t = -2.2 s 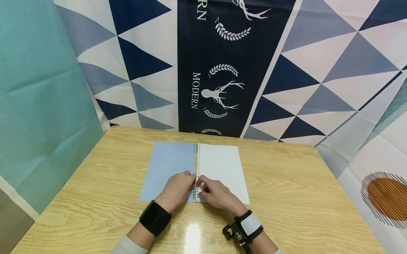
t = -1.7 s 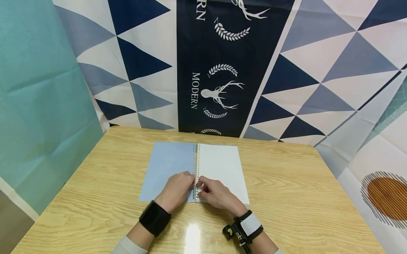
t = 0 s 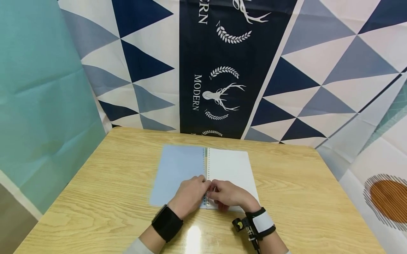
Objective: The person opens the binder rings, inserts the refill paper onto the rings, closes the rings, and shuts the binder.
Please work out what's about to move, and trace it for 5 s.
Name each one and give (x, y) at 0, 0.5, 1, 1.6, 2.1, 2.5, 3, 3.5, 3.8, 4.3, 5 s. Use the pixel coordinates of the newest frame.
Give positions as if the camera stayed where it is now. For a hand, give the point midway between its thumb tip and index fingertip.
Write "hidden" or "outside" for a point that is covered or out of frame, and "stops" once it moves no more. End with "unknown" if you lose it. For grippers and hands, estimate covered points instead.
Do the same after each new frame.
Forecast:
light blue ring binder with paper: (206, 176) (216, 180) stops
left hand: (213, 189) (223, 193) (226, 184) (224, 168) (224, 164) (225, 164) (225, 163) (225, 162) (225, 161) stops
right hand: (214, 195) (227, 175) (227, 165) (226, 163) (225, 163) (226, 163) (226, 162) (226, 162) (227, 161) (227, 158) (227, 157)

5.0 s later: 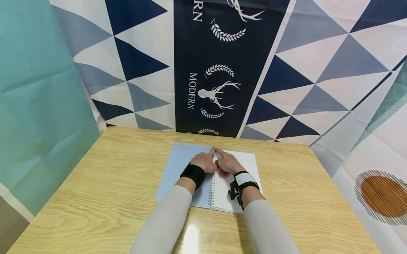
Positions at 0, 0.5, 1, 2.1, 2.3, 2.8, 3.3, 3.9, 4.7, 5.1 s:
left hand: (221, 156) (221, 157) (220, 159) (219, 182) (217, 188) (221, 197) (210, 195) (199, 185) (175, 166) (171, 168)
right hand: (222, 155) (222, 155) (220, 156) (217, 179) (216, 179) (217, 178) (217, 179) (217, 179) (217, 179) (221, 178)

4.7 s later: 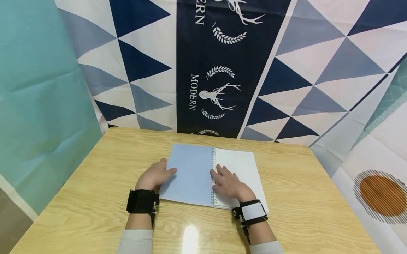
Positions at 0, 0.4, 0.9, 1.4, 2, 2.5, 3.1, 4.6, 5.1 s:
light blue ring binder with paper: (213, 176) (212, 176) (213, 176) (213, 175) (216, 175) (221, 175) (228, 174) (224, 172) (214, 173)
left hand: (177, 166) (173, 168) (174, 165) (178, 161) (190, 152) (209, 148) (232, 164) (213, 169) (205, 171)
right hand: (218, 179) (222, 178) (238, 180) (238, 181) (238, 169) (230, 149) (233, 150) (247, 162) (240, 168)

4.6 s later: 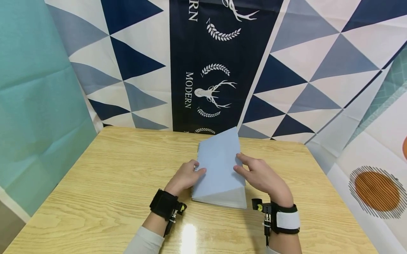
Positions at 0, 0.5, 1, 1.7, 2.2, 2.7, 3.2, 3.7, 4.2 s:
light blue ring binder with paper: (220, 171) (210, 172) stops
left hand: (209, 167) (200, 169) (197, 171) (198, 172) (198, 173) (199, 173) (199, 176) (198, 178) (198, 180)
right hand: (243, 160) (235, 166) (232, 171) (232, 176) (232, 180) (233, 185) (235, 187) (233, 188) (230, 189)

